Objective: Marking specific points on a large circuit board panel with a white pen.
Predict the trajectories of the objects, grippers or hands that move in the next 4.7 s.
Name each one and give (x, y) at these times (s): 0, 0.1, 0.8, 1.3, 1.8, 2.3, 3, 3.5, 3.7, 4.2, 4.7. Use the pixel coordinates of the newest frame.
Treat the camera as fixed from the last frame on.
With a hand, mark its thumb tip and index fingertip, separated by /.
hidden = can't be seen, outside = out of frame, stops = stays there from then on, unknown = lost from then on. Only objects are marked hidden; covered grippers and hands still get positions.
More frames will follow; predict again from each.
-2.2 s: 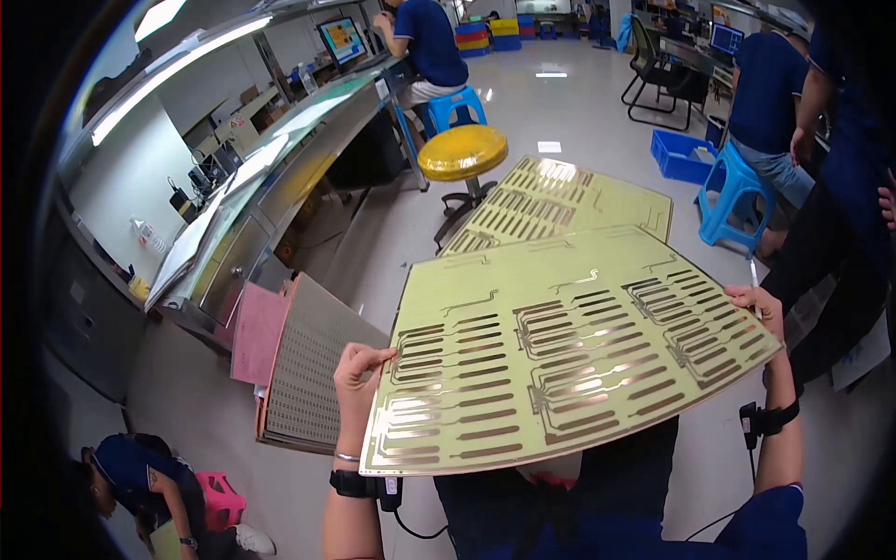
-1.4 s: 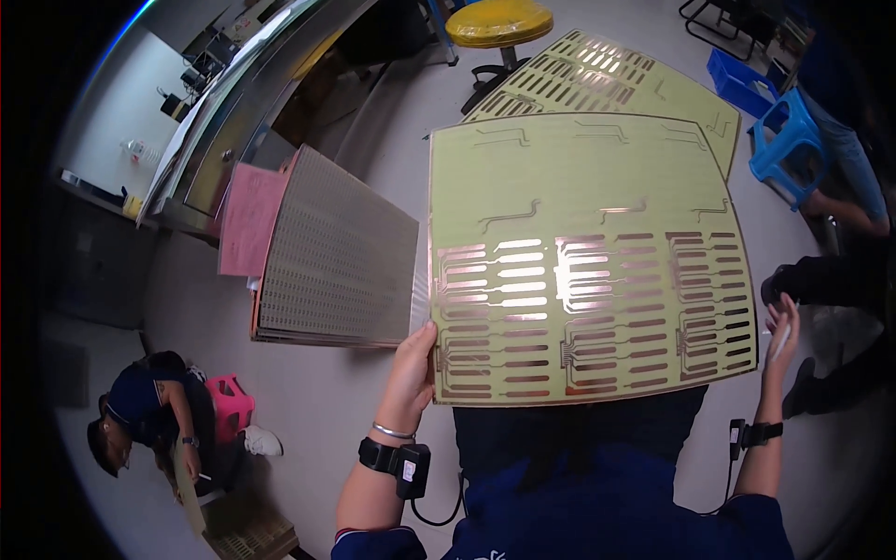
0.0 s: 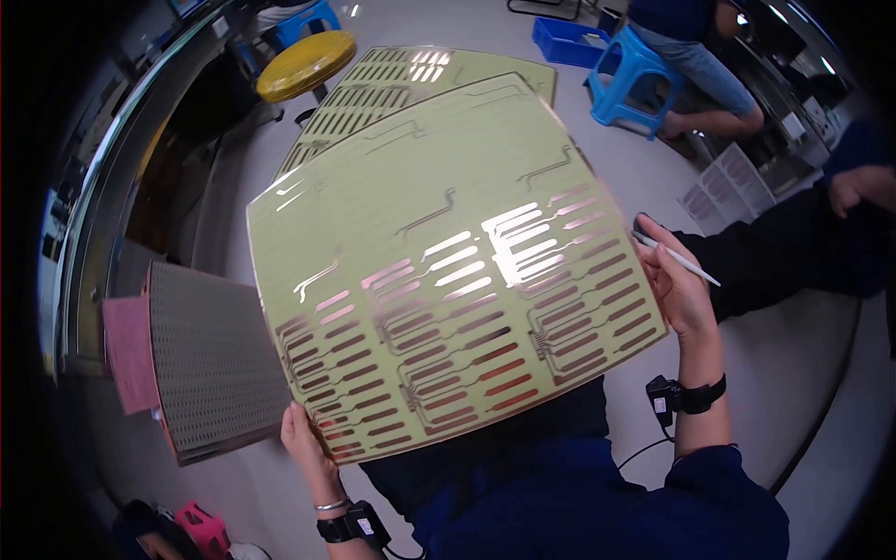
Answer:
large green circuit board panel: (441, 259) (443, 256) (453, 264) (423, 267) (411, 267) (416, 267) (417, 269) (420, 266) (421, 267) (453, 294) (442, 291)
white pen: (678, 260) (677, 261) (649, 279) (653, 355) (653, 355) (652, 356) (656, 353) (654, 353) (656, 343) (631, 324) (606, 347)
left hand: (293, 405)/(306, 400) (289, 404)/(303, 398) (269, 395)/(289, 391) (265, 385)/(267, 391) (260, 369)/(256, 366) (262, 369)/(258, 363) (265, 370)/(260, 364) (265, 369)/(262, 361) (262, 374)/(259, 366) (271, 409)/(274, 400) (272, 401)/(292, 410)
right hand: (659, 243)/(641, 221) (659, 244)/(641, 222) (636, 265)/(619, 244) (634, 349)/(630, 335) (627, 352)/(630, 341) (624, 352)/(628, 342) (627, 351)/(632, 343) (627, 347)/(628, 339) (625, 337)/(626, 327) (609, 310)/(609, 296) (590, 337)/(593, 320)

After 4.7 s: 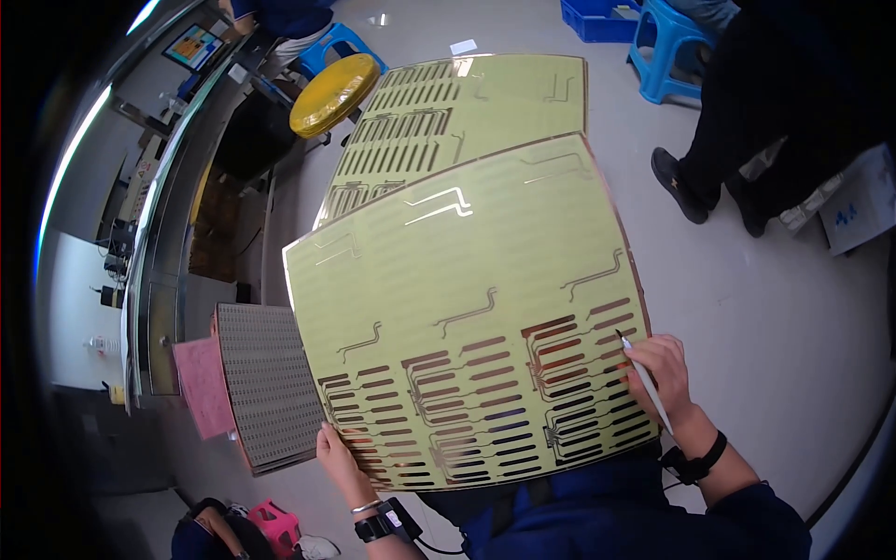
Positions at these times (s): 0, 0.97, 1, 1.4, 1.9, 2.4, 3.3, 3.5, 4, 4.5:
large green circuit board panel: (473, 325) (450, 329) (450, 329) (438, 334) (431, 335) (436, 333) stops
white pen: (645, 382) (572, 432) (573, 432) (557, 419) (462, 340) (462, 338) (462, 332) (463, 328) (460, 327) (467, 330)
left hand: (325, 424)/(344, 431) (493, 450)/(497, 426) (504, 448)/(509, 425) (485, 432)/(490, 425) (288, 381)/(309, 368) (313, 374)/(315, 365) stops
right hand: (631, 369)/(631, 354) (544, 443)/(528, 433) (544, 443)/(528, 433) (525, 434)/(508, 424) (441, 333)/(423, 326) (450, 329)/(424, 323) (449, 327)/(425, 320) (447, 323)/(425, 314) (443, 318)/(422, 312) (448, 325)/(429, 320)

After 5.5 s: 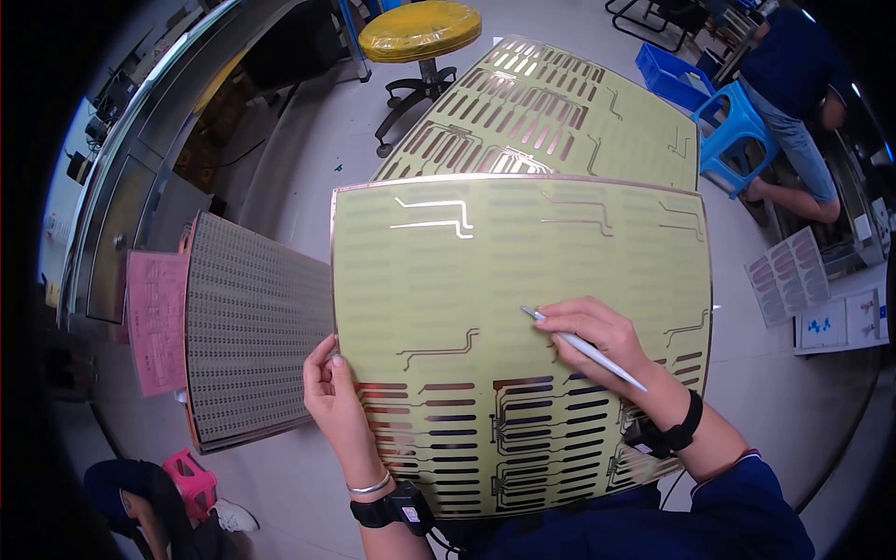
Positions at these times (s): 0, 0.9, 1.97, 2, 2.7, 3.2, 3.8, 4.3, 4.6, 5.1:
large green circuit board panel: (526, 343) (526, 342) (527, 342) (528, 343) (526, 344) (526, 347) (526, 344) (526, 344) (528, 341) (542, 352)
white pen: (587, 349) (588, 348) (590, 340) (593, 338) (607, 337) (596, 333) (598, 330) (600, 327) (672, 321) (543, 410)
left hand: (335, 357)/(334, 339) (336, 358)/(332, 340) (335, 357)/(333, 339) (335, 357)/(332, 339) (336, 359)/(335, 340) (334, 360)/(333, 339) (334, 361)/(333, 341) (334, 360)/(333, 339) (337, 355)/(340, 335) (359, 371)/(352, 347)
right hand: (559, 336)/(545, 326) (560, 336)/(544, 328) (562, 332)/(546, 321) (563, 332)/(547, 319) (550, 344)/(534, 335) (551, 325)/(552, 315) (551, 322)/(551, 315) (550, 318)/(552, 312) (627, 286)/(615, 266) (477, 425)/(455, 414)

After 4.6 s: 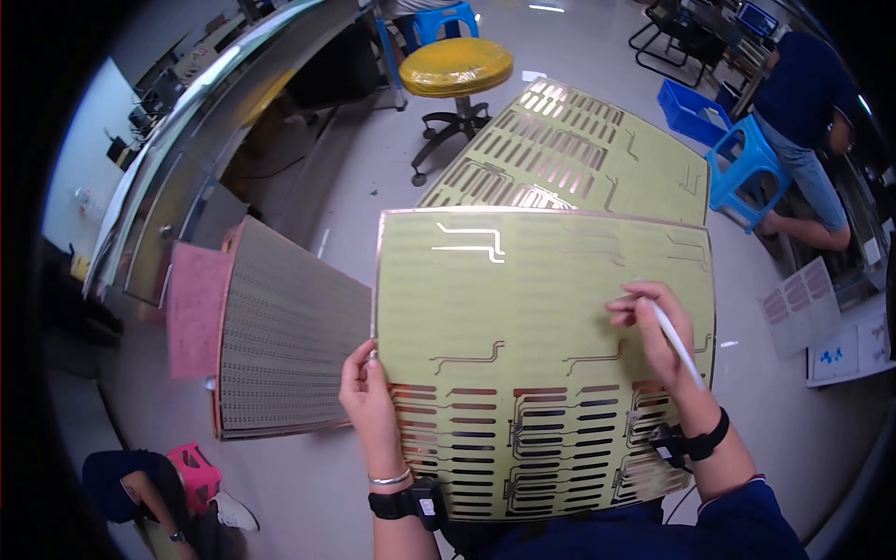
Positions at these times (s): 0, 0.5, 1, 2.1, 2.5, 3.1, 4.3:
white pen: (673, 340) (556, 415) (524, 305) (529, 295) (543, 259) (541, 250) (491, 295)
left hand: (372, 360)/(376, 342) (393, 375)/(388, 353) (405, 369)/(400, 348) stops
right hand: (634, 309)/(624, 292) (497, 426)/(478, 416) (500, 296)/(485, 276) (503, 284)/(487, 270) (498, 269)/(494, 259) (494, 262)/(496, 258) (457, 288)/(449, 276)

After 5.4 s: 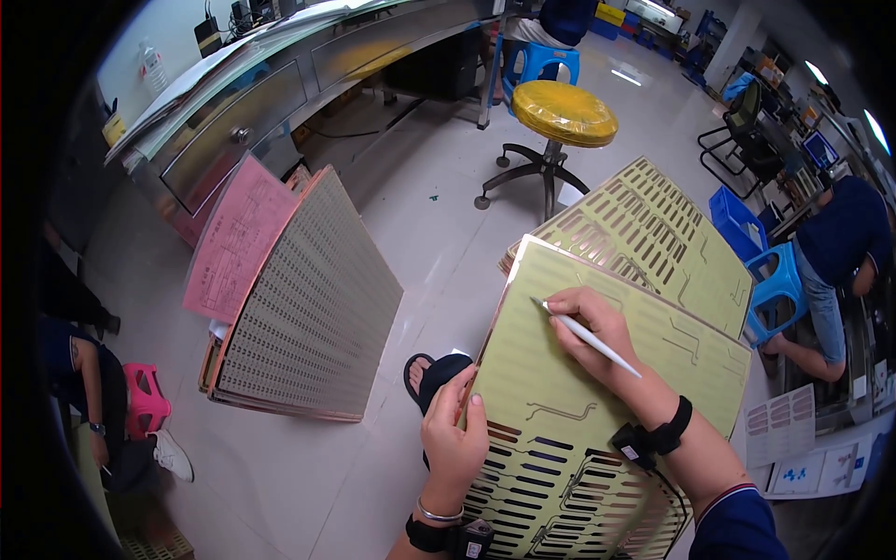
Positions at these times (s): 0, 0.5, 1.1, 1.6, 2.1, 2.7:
white pen: (588, 337) (577, 313) (574, 313) (574, 314) (571, 313) (560, 314)
right hand: (555, 322)/(556, 309) (547, 297)/(547, 282) (542, 296)/(542, 283) (543, 297)/(543, 285) (543, 296)/(544, 286) (553, 299)/(546, 258)

